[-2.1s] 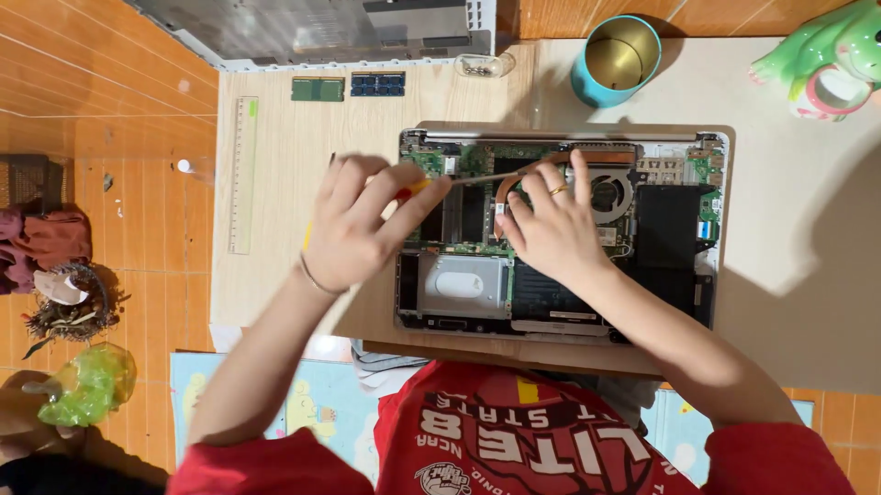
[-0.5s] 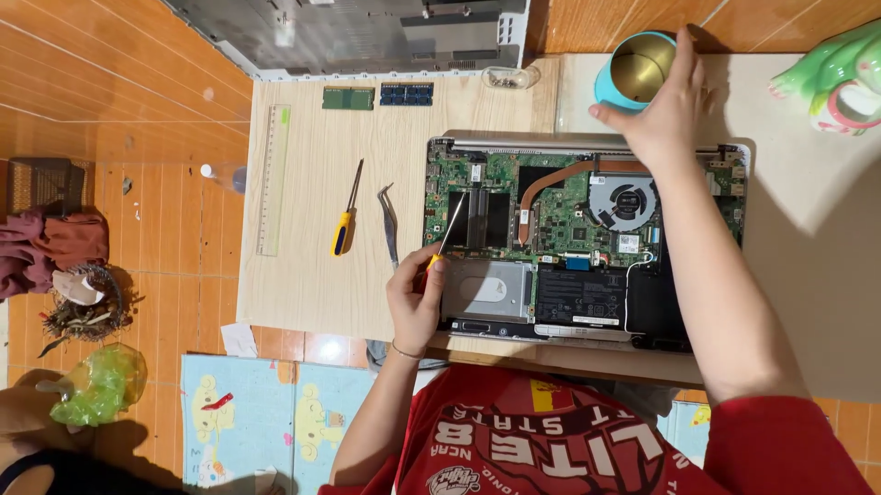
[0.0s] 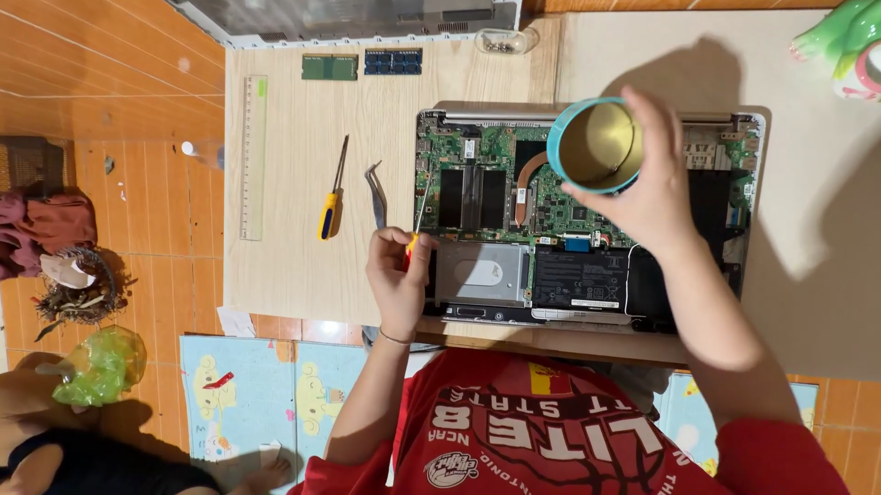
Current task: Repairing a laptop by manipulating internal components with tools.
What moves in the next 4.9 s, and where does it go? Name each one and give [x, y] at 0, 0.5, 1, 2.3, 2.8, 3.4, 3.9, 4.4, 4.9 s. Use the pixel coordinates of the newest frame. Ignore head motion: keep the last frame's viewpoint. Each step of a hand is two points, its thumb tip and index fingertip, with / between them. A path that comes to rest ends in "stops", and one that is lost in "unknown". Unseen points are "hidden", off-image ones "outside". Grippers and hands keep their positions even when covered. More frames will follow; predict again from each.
red and yellow screwdriver: [416, 234] [468, 271] [525, 273] [536, 261] [480, 249] [463, 252] stops
teal tin cup: [596, 146] [588, 189] [588, 198] [584, 198] [612, 131] [645, 62] stops
left hand: [425, 240]/[410, 243] [451, 293]/[447, 268] [523, 291]/[510, 271] [534, 277]/[523, 260] [466, 256]/[468, 248] [447, 246]/[453, 250] stops
right hand: [567, 185]/[630, 92] [560, 217]/[611, 159] [563, 221]/[605, 176] [566, 223]/[596, 179] [572, 167]/[652, 93] [614, 109]/[681, 51] [544, 206]/[537, 201] [535, 230]/[536, 210] [529, 240]/[528, 205]

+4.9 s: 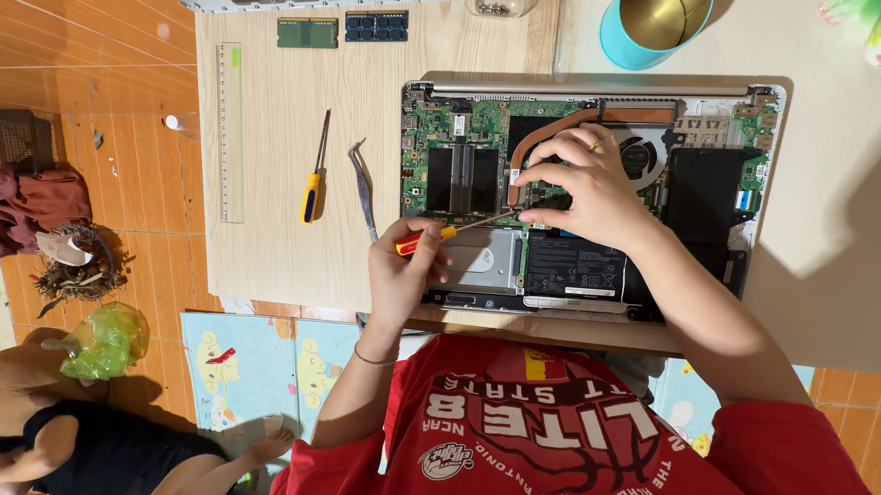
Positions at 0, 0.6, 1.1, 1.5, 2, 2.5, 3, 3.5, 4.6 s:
red and yellow screwdriver: [450, 231] [418, 227] [422, 229] [460, 239] [476, 240] hidden hidden hidden hidden
left hand: [434, 227]/[442, 231] [400, 225]/[408, 228] [404, 228]/[412, 229] [453, 238]/[448, 233] [492, 235]/[477, 235] [506, 244]/[497, 240] [538, 242]/[536, 234] [537, 242]/[551, 222] [525, 221]/[540, 201]
right hand: [522, 223]/[521, 187] [523, 221]/[528, 208] [524, 219]/[528, 209] [528, 215]/[533, 202] [529, 219]/[528, 204] [530, 216]/[531, 203] [540, 207]/[534, 197] [542, 204]/[539, 197] [543, 208]/[544, 197]

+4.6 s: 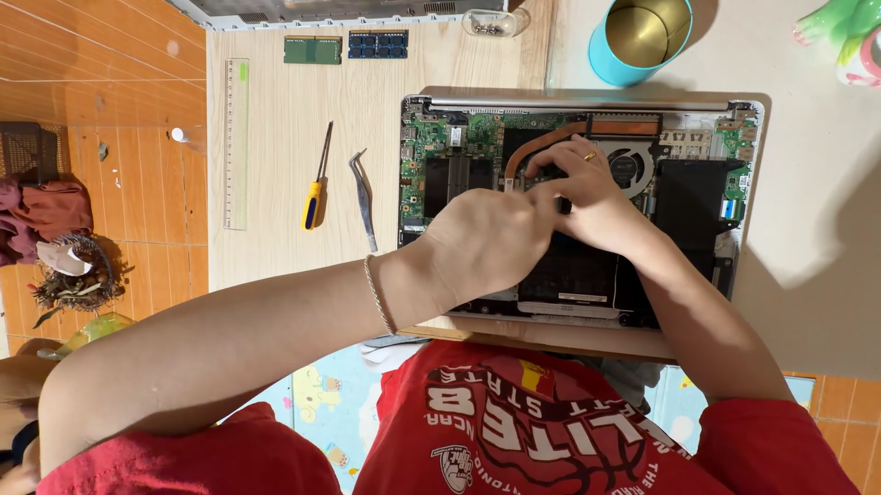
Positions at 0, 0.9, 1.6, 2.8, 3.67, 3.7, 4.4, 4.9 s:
red and yellow screwdriver: hidden hidden hidden hidden hidden hidden [385, 227] [405, 244]
left hand: [520, 224]/[534, 206] [502, 250]/[513, 235] [524, 277]/[524, 270] [520, 241]/[517, 245] [518, 243]/[514, 247] [515, 249]/[510, 253] [395, 224]/[394, 200] [418, 238]/[420, 219]
right hand: [536, 214]/[537, 203] [536, 219]/[533, 200] [538, 216]/[529, 202] [534, 219]/[530, 199] [537, 223]/[532, 202] [537, 224]/[531, 203] [547, 295]/[532, 251] [520, 326]/[539, 263]

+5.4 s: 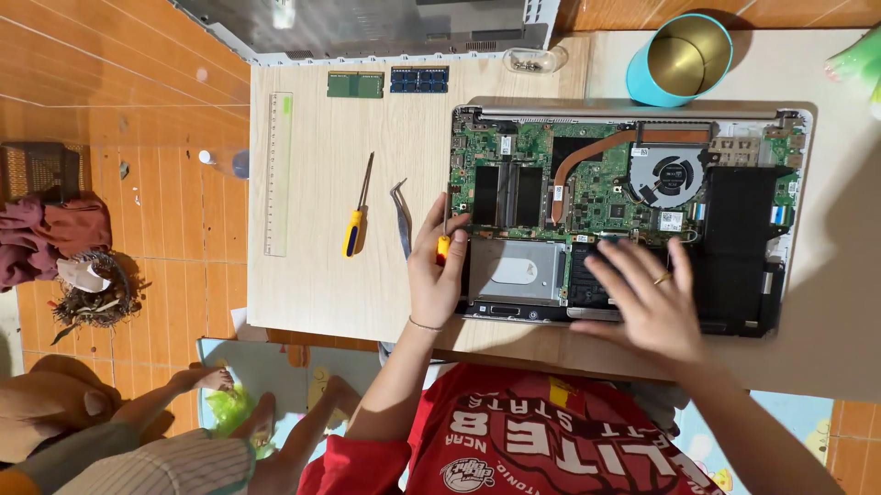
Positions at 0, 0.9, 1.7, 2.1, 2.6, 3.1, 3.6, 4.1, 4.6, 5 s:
red and yellow screwdriver: [443, 242] [420, 129] [412, 123] [417, 126] [425, 126] [425, 125] [427, 124] [499, 174] [532, 219] [556, 217]
teal tin cup: [680, 60] [686, 45] [694, 42] stops
left hand: [462, 233]/[465, 216] [439, 123]/[448, 119] [430, 117]/[436, 119] [437, 120]/[440, 125] [443, 122]/[444, 126] [445, 120]/[447, 125] [445, 120]/[447, 125] [494, 188]/[490, 165] [539, 225]/[519, 219] [557, 222]/[533, 218]
right hand: [572, 319]/[595, 255] [648, 82]/[744, 7] [649, 83]/[758, 4] [673, 97]/[786, 18] [605, 232]/[585, 217] [611, 242]/[578, 228] [592, 230]/[583, 220] [590, 217]/[583, 211] [590, 224]/[578, 219] [591, 225]/[579, 219]

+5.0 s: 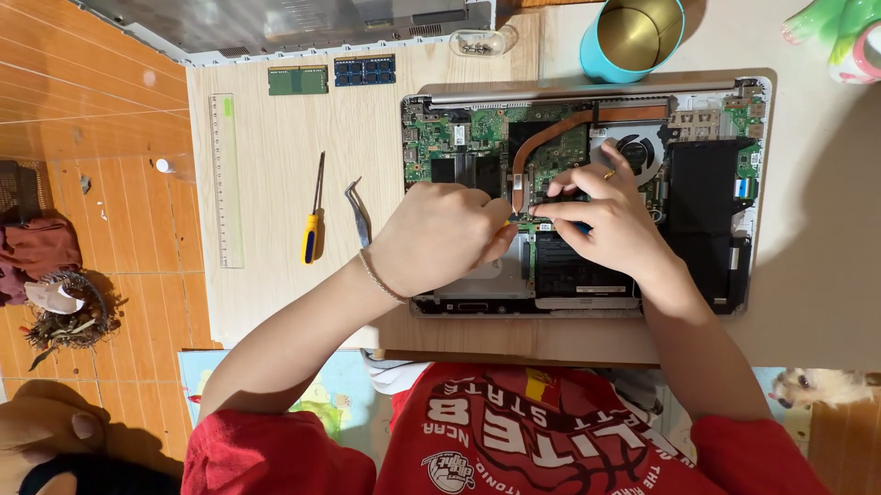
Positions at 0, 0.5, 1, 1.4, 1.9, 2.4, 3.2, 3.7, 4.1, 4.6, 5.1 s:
left hand: [508, 228]/[483, 226] [514, 227]/[498, 218] [513, 231]/[505, 227] [532, 246]/[501, 230] [548, 260]/[555, 247] [535, 257]/[537, 247] [521, 145]/[496, 142] [517, 145]/[503, 138] [519, 146]/[508, 141] [554, 167]/[544, 169] [515, 204]/[527, 194]
right hand: [553, 220]/[540, 215] [552, 218]/[538, 213] [550, 221]/[543, 213] [550, 220]/[544, 213] [552, 225]/[552, 201] [558, 222]/[553, 200] [535, 209]/[530, 177] [535, 212]/[530, 179] [536, 211]/[532, 182] [540, 211]/[541, 181] [547, 220]/[543, 186]

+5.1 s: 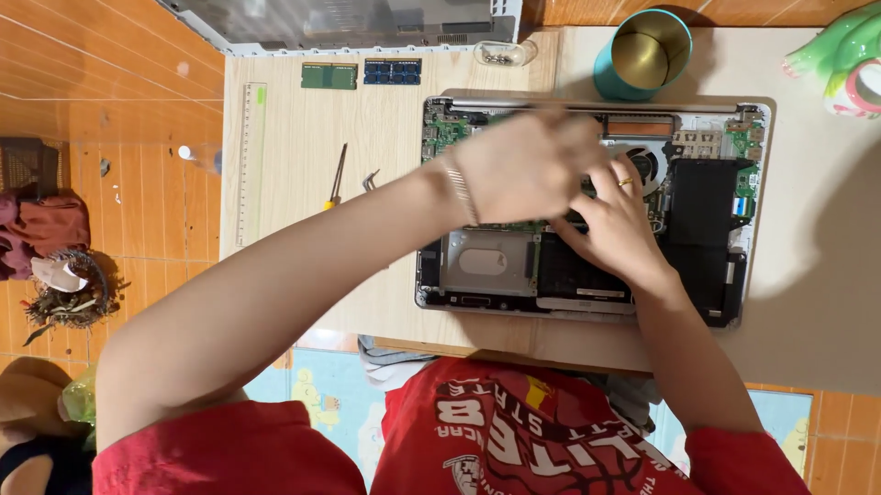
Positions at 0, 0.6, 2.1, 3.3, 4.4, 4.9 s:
red and yellow screwdriver: hidden [486, 224] [394, 202] [406, 185] stops
left hand: [534, 201]/[545, 193] [483, 227]/[459, 226] [392, 221]/[385, 207] [452, 251]/[423, 209] [530, 316]/[532, 287] [518, 323]/[529, 296]
right hand: [559, 226]/[558, 193] [532, 221]/[539, 176] [540, 217]/[545, 169] [710, 247]/[782, 220] [721, 132]/[731, 107] [689, 161]/[720, 120]

